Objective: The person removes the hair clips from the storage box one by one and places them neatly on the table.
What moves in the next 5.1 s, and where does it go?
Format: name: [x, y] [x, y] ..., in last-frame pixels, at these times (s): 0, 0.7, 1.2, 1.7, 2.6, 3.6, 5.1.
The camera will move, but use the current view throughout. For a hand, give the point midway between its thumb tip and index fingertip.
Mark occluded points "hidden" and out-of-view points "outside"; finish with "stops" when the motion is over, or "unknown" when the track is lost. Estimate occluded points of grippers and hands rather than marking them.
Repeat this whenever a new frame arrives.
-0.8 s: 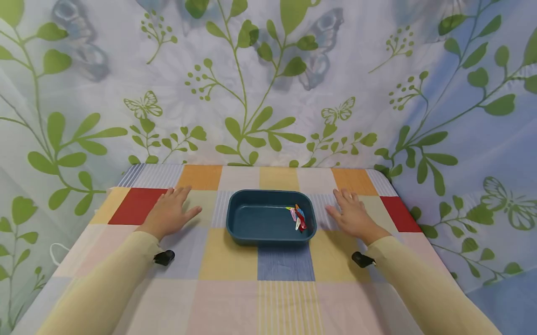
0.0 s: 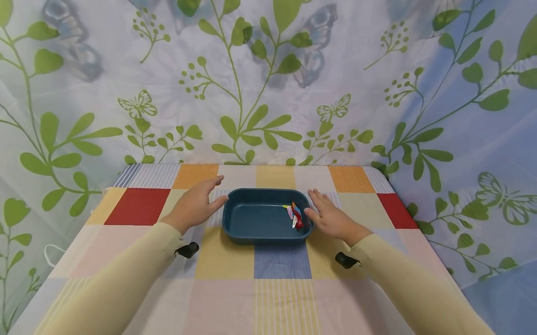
left hand: [228, 188] [265, 189] [282, 194] [288, 187] [294, 200] [295, 213] [291, 215]

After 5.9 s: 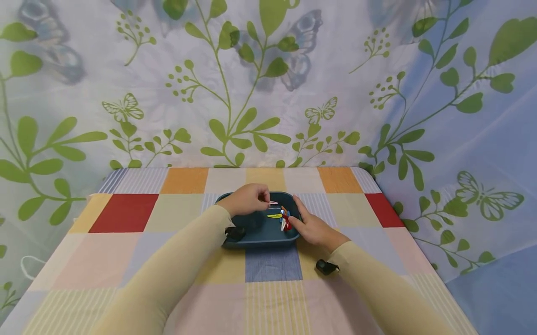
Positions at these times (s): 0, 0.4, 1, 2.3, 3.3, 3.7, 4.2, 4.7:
pink hair clip: [273, 203] [260, 197] [217, 189] [153, 213] [152, 216] [151, 215] [156, 215] [156, 215]
left hand: [273, 206] [269, 198] [232, 190] [163, 216] [158, 216] [159, 217] [160, 209] [226, 192]

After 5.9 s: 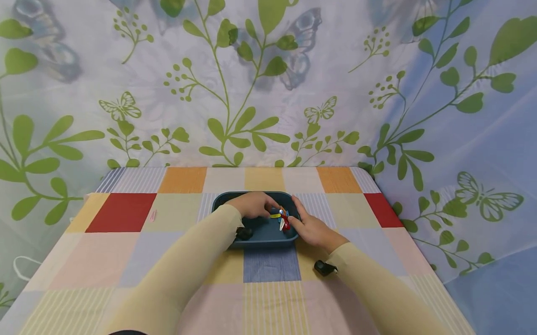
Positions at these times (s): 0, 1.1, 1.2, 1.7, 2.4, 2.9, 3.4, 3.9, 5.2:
yellow hair clip: [275, 216] [274, 216] [274, 216] [275, 215] [274, 211] [268, 202] [261, 193] [245, 186] [173, 207]
left hand: [279, 214] [280, 219] [280, 219] [281, 218] [279, 214] [275, 202] [267, 191] [250, 187] [179, 209]

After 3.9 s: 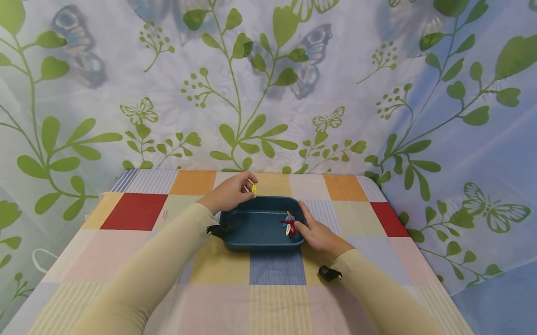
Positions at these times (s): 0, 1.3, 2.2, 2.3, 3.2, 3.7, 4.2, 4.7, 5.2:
yellow hair clip: [254, 189] [185, 207] [179, 216] [179, 217] [173, 216] [175, 213] [171, 214] stops
left hand: [260, 190] [190, 210] [186, 220] [186, 220] [179, 217] [179, 217] [176, 217] [175, 217] [182, 205]

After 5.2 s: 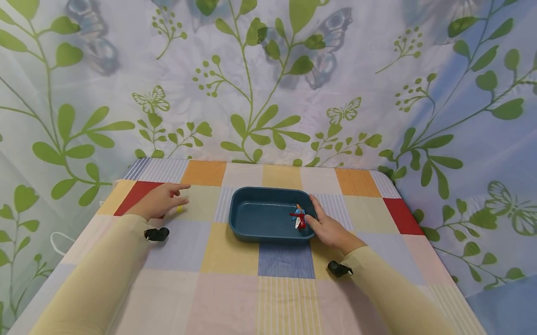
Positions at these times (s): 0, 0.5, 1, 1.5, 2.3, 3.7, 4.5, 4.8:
left hand: [192, 196] [226, 190] [249, 191] [265, 194] [282, 191] [304, 218] stops

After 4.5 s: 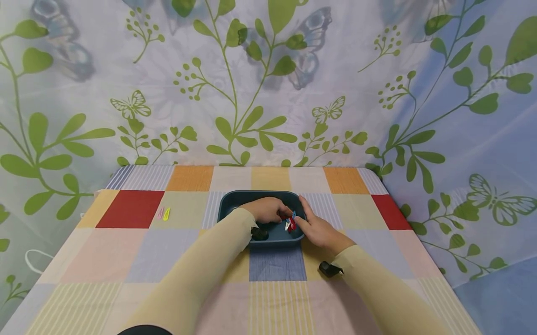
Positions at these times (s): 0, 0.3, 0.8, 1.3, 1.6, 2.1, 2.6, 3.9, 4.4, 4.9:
red hair clip: [285, 217] [285, 217] [287, 215] [288, 207] [288, 200] [280, 195] [259, 182] [181, 204] [178, 209] [174, 210]
left hand: [291, 220] [292, 220] [293, 217] [292, 211] [294, 203] [287, 194] [265, 183] [186, 204] [182, 211] [179, 213]

